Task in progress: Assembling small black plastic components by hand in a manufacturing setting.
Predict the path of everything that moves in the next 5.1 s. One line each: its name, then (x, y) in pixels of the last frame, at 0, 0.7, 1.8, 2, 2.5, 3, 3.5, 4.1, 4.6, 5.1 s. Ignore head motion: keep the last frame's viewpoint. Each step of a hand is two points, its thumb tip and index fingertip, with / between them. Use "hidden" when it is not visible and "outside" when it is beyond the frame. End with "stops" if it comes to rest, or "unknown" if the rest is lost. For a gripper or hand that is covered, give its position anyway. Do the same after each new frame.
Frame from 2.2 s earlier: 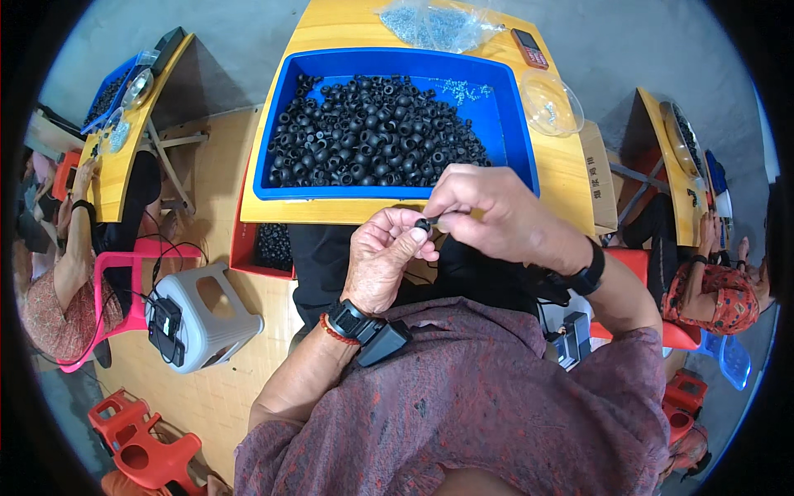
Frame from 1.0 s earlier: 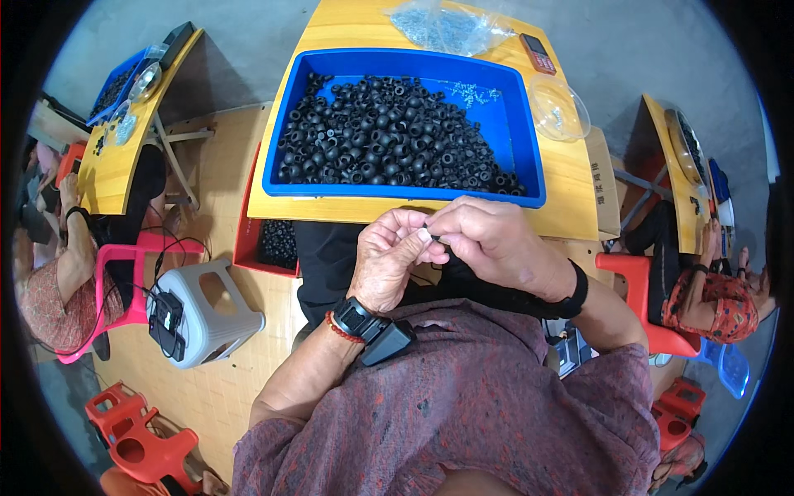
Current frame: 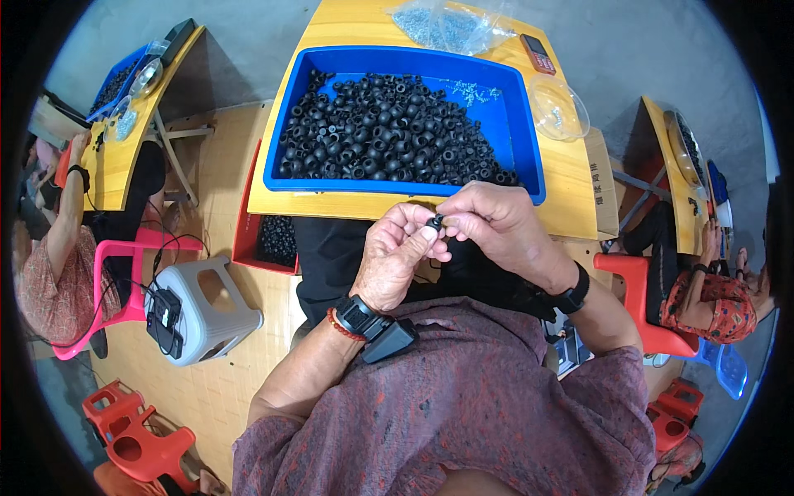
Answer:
round black plastic cap: (433, 224) (437, 230) hidden hidden (436, 244) (429, 231) stops
left hand: (428, 229)/(432, 220) (435, 232)/(433, 227) (433, 245)/(435, 244) (432, 244)/(432, 243) (424, 238)/(423, 238) (422, 232)/(424, 232) (418, 240)/(421, 236) (425, 242)/(414, 240) stops
right hand: (451, 217)/(446, 212) (456, 220)/(445, 217) (451, 245)/(439, 239) (449, 246)/(435, 235) (436, 252)/(437, 236) (440, 244)/(437, 234) (437, 248)/(439, 238) (438, 249)/(441, 242) (437, 250)/(442, 238) (442, 254)/(436, 229)

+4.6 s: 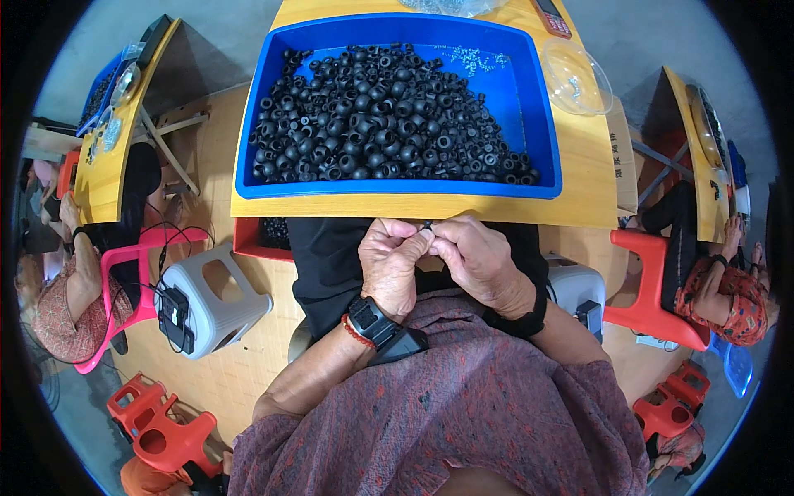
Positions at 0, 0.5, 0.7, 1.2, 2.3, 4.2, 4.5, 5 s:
round black plastic cap: (427, 226) (426, 226) (426, 225) (430, 224) (430, 223) (437, 238) (435, 242) (433, 236)
left hand: (424, 234)/(409, 229) (424, 234)/(414, 228) (421, 232)/(417, 224) (424, 229)/(412, 231) (425, 228)/(421, 220) (441, 245)/(437, 236) (443, 246)/(431, 246) (430, 238)/(428, 237)
right hand: (438, 244)/(441, 233) (443, 248)/(435, 223) (443, 248)/(434, 222) (442, 242)/(442, 232) (443, 241)/(441, 223) (455, 239)/(455, 242) (453, 242)/(450, 242) (451, 241)/(445, 233)

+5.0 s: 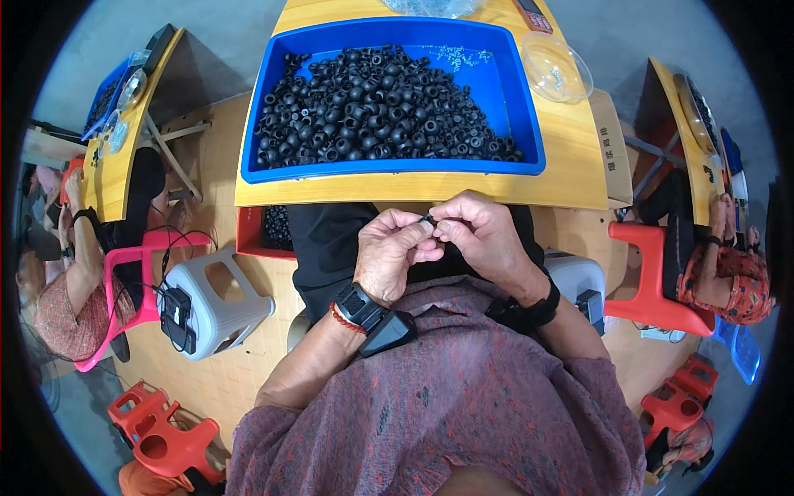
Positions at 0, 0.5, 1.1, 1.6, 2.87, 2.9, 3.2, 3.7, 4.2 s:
round black plastic cap: (427, 221) (427, 216) (431, 206) (432, 208) (443, 224) (443, 225) (447, 237) (445, 244) (434, 240)
left hand: (424, 223)/(422, 222) (419, 220)/(425, 223) (428, 212)/(433, 219) (427, 211)/(433, 217) (437, 229)/(440, 223) (436, 228)/(439, 223) (438, 235)/(444, 231) (430, 248)/(443, 241) (427, 240)/(430, 238)
right hand: (444, 224)/(438, 217) (432, 235)/(441, 220) (442, 221)/(444, 210) (444, 224)/(446, 217) (505, 142)/(495, 124) (504, 146)/(494, 128) (463, 235)/(447, 223) (458, 240)/(453, 234) (456, 237)/(442, 232)

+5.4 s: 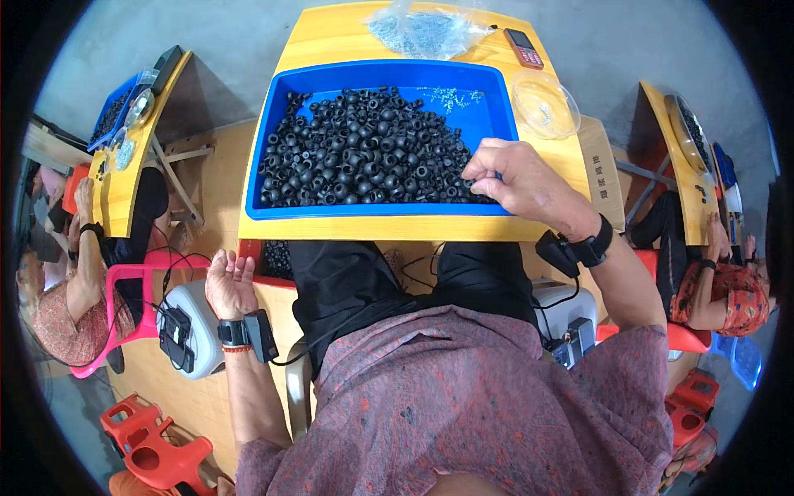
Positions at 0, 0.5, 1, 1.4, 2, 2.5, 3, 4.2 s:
round black plastic cap: (470, 184) (474, 175) (472, 168) (489, 145) hidden hidden hidden (492, 168)
round black plastic cap: hidden hidden hidden hidden hidden hidden (465, 198) (417, 248)
left hand: (217, 253)/(222, 251) (229, 244)/(231, 236) (311, 233)/(318, 221) (361, 237)/(366, 228) (376, 244)/(376, 239) (379, 245)/(379, 240) (404, 248)/(406, 227) (415, 250)/(409, 240)
right hand: (481, 186)/(474, 180) (485, 175)/(477, 172) (484, 160)/(472, 167) (498, 146)/(491, 145) (500, 172)/(500, 169) (500, 187)/(499, 180) (477, 196)/(471, 197) (482, 110)/(483, 114)

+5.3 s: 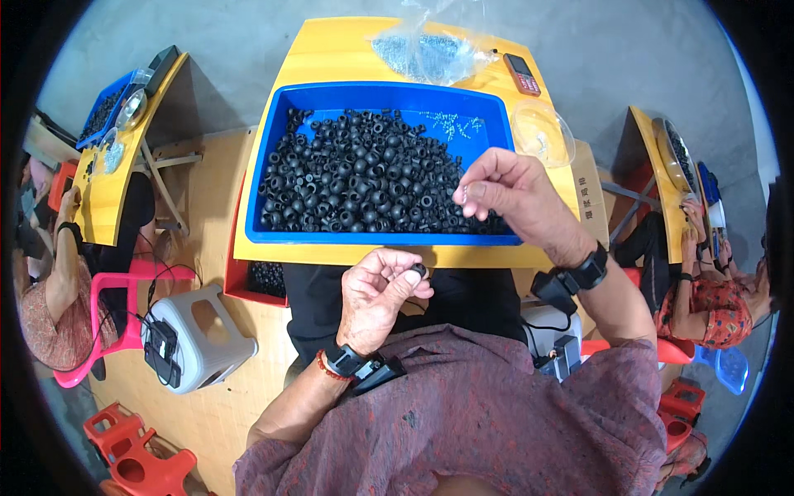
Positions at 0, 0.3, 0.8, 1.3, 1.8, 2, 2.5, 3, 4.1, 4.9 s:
tiny pale blue pin: (464, 190) (435, 248) (444, 260) (431, 268) hidden hidden hidden hidden hidden hidden
right hand: (470, 191)/(466, 189) (445, 247)/(439, 246) (453, 255)/(445, 252) (442, 267)/(428, 261) (440, 269)/(436, 264) (441, 274)/(437, 269) (441, 274)/(435, 265) (441, 284)/(429, 273) (442, 278)/(435, 268) (441, 280)/(435, 279)

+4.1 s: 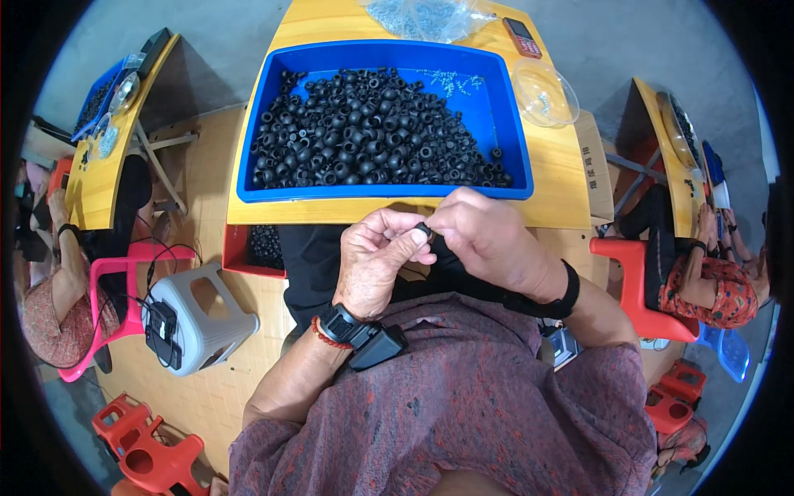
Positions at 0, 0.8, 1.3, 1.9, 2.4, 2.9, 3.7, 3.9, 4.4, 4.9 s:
round black plastic cap: (423, 231) (421, 231) (418, 225) (396, 216) (369, 211) (384, 220) (391, 219) stops
left hand: (420, 233)/(421, 224) (417, 233)/(417, 223) (414, 225)/(416, 219) (391, 217)/(395, 210) (360, 209)/(362, 205) (381, 221)/(378, 215) (387, 219)/(386, 214) stops
right hand: (444, 234)/(436, 223) (442, 236)/(436, 234) (475, 160)/(470, 155) (489, 159)/(484, 152) (536, 281)/(544, 260) (491, 150)/(484, 138) (475, 100)/(482, 101) (478, 97)/(487, 99) (488, 96)/(493, 94) (491, 82)/(492, 84)

